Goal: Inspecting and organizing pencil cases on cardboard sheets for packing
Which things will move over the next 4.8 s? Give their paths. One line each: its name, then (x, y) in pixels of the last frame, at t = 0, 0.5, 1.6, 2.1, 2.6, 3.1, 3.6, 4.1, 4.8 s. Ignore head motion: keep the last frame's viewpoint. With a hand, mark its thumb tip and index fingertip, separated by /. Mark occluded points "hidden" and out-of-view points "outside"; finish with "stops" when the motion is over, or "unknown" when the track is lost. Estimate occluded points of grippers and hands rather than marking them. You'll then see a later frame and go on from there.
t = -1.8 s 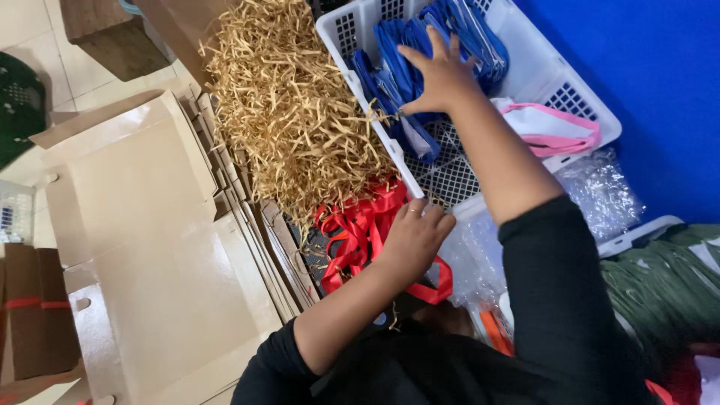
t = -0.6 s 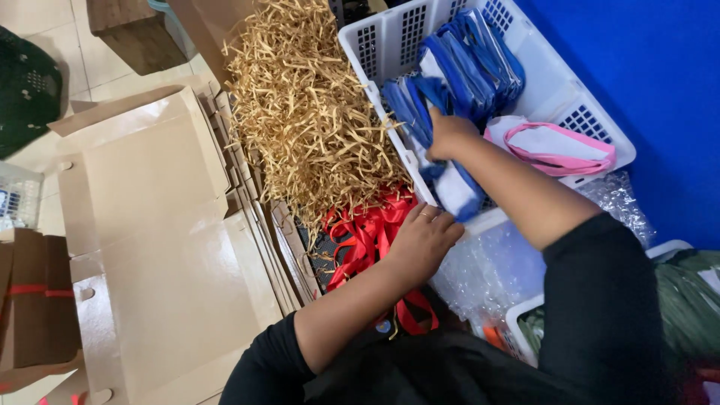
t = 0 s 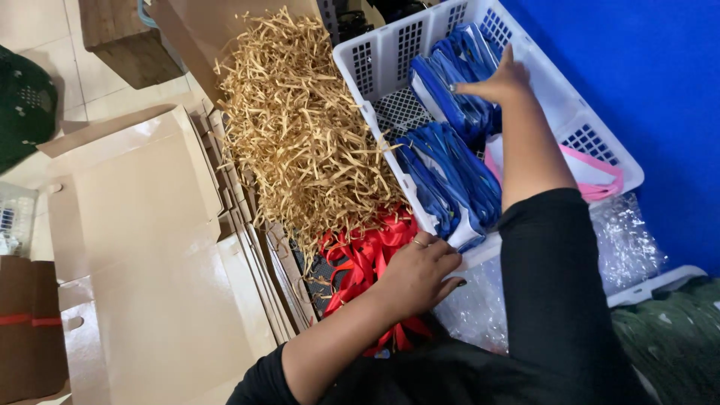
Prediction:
blue pencil case labeled FARIZKY: hidden hidden hidden hidden (426, 214) (217, 399) (252, 370) (226, 362) (215, 369)
bunch of blue pencil cases: (459, 81) (418, 119) (495, 128) hidden hidden hidden hidden hidden hidden
left hand: (463, 278)/(462, 263) (464, 271)/(462, 271) (302, 390)/(310, 372) outside outside outside/(217, 381) (223, 368)/(234, 352) (164, 348)/(183, 340) (152, 383)/(178, 367)
right hand: (446, 90)/(510, 48) (438, 156)/(437, 128) (459, 199)/(463, 193) unknown

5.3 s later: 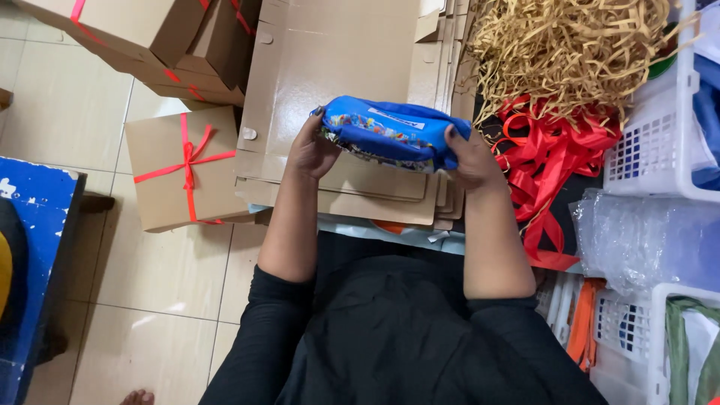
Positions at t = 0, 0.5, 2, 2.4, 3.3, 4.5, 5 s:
blue pencil case labeled FARIZKY: (391, 134) (394, 135) (369, 103) (360, 109) (390, 123) (401, 139) (387, 122)
left hand: (322, 110)/(338, 115) (338, 110)/(339, 117) (333, 133)/(329, 133) (379, 146)/(377, 143) (403, 175)/(392, 134) (341, 137)/(351, 119) (335, 113)/(338, 88)
right hand: (439, 123)/(437, 134) (432, 153)/(432, 145) (442, 130)/(471, 101) (372, 172)/(374, 158) (413, 143)/(416, 143) (449, 106)/(454, 122) (435, 107)/(459, 91)

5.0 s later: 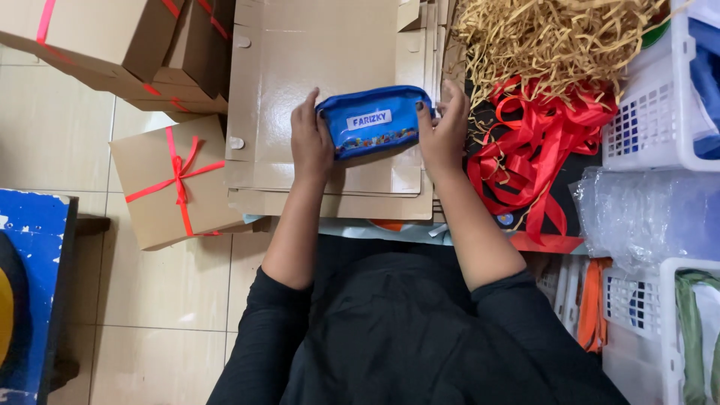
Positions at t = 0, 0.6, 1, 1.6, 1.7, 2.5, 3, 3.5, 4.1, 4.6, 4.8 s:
blue pencil case labeled FARIZKY: (374, 121) (367, 105) (368, 106) (349, 117) stops
blue patterned pencil case labeled NAFIS: hidden outside outside outside outside (402, 71) (389, 104) (388, 115) (392, 142) (410, 133) (413, 133)
left hand: (319, 118)/(319, 92) (378, 145)/(373, 115) (380, 131)/(375, 117) (497, 147)/(509, 131) (507, 151)/(518, 136) (354, 90)/(366, 70) (373, 123)/(382, 104) (365, 122)/(377, 107) (350, 105)/(363, 121) (363, 101)/(376, 119) (367, 102)/(379, 122)
right hand: (419, 104)/(443, 84) (380, 139)/(382, 104) (389, 141)/(384, 104) outside outside (454, 99)/(457, 62) (373, 140)/(389, 84) (397, 123)/(383, 100) (433, 107)/(416, 103) (445, 130)/(445, 105) (441, 122)/(444, 109)

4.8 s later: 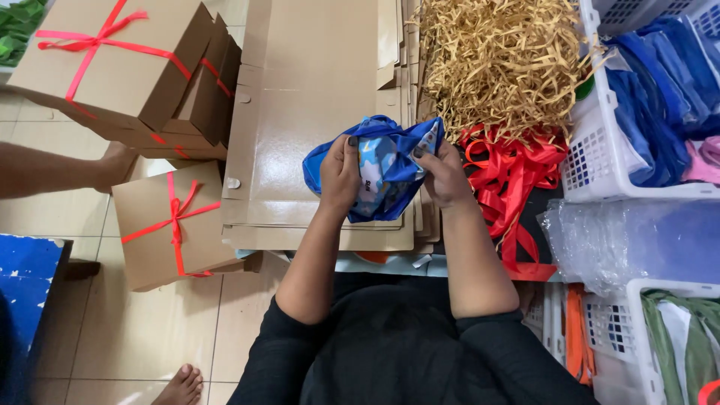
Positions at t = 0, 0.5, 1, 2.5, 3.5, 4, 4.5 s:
blue patterned pencil case labeled NAFIS: (390, 166) (391, 179) (355, 133) (401, 186) (367, 174) (351, 158) (348, 155)
left hand: (348, 139)/(360, 156) (361, 143)/(370, 160) (317, 133)/(331, 132) (366, 202)/(363, 198) (329, 177)/(313, 159) (329, 160)/(335, 151) (333, 161)/(330, 151)
right hand: (413, 156)/(416, 145) (411, 163)/(406, 151) (384, 163)/(385, 154) (438, 142)/(437, 165) (420, 160)/(408, 150) (379, 189)/(377, 169) (369, 176)/(373, 172)

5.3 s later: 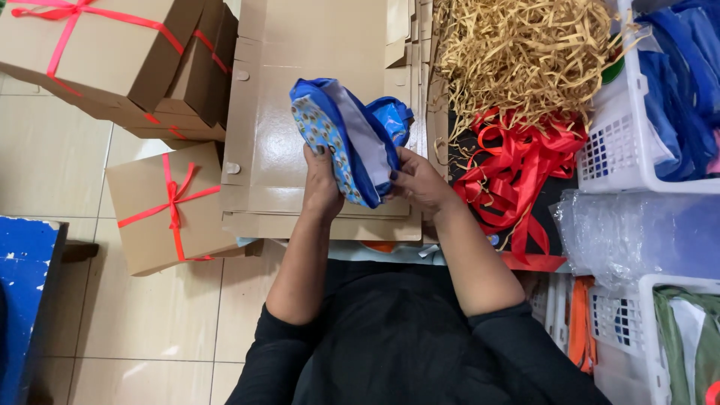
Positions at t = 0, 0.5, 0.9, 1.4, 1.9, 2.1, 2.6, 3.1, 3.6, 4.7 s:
blue patterned pencil case labeled NAFIS: (343, 141) (344, 142) (367, 183) (366, 186) (377, 162) (384, 147) (378, 145) (376, 146) (371, 140) (336, 126)
left hand: (317, 146)/(319, 131) (322, 151)/(310, 132) (346, 176)/(341, 148) (347, 179)/(341, 152) (345, 169)/(337, 149) (344, 173)/(338, 161) (326, 164)/(331, 166) (328, 162)/(332, 157) (332, 159)/(339, 165) (339, 162)/(341, 157)
right hand: (380, 176)/(384, 166) (384, 178)/(390, 170) (408, 148)/(397, 141) (404, 148)/(410, 149) (407, 142)/(417, 137) (417, 134)/(427, 134) (377, 163)/(380, 163) (381, 169)/(382, 168) (378, 175)/(383, 164) (373, 171)/(379, 163)

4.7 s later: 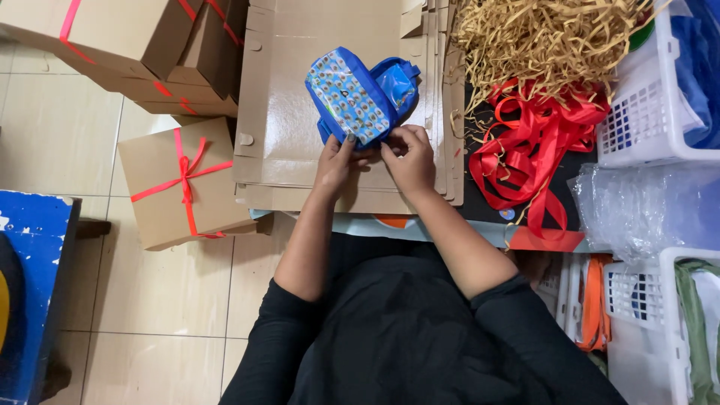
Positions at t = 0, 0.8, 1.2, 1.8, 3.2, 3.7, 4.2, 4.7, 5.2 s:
blue patterned pencil case labeled NAFIS: (349, 98) (357, 105) (350, 97) (354, 95) (385, 121) (374, 112) (370, 117) (379, 119) (402, 122)
left hand: (352, 135)/(354, 132) (354, 133)/(357, 122) (354, 135)/(354, 129) (347, 137)/(346, 134) (346, 143)/(334, 138) (373, 143)/(373, 108) (370, 150)/(372, 113) (385, 132)/(386, 102) (463, 145)/(476, 124)
right hand: (386, 145)/(392, 136) (366, 147)/(382, 167) (365, 157)/(380, 136) (406, 136)/(394, 131) (422, 106)/(432, 107) (378, 140)/(382, 98) (377, 140)/(383, 101) (633, 81)/(671, 48) outside

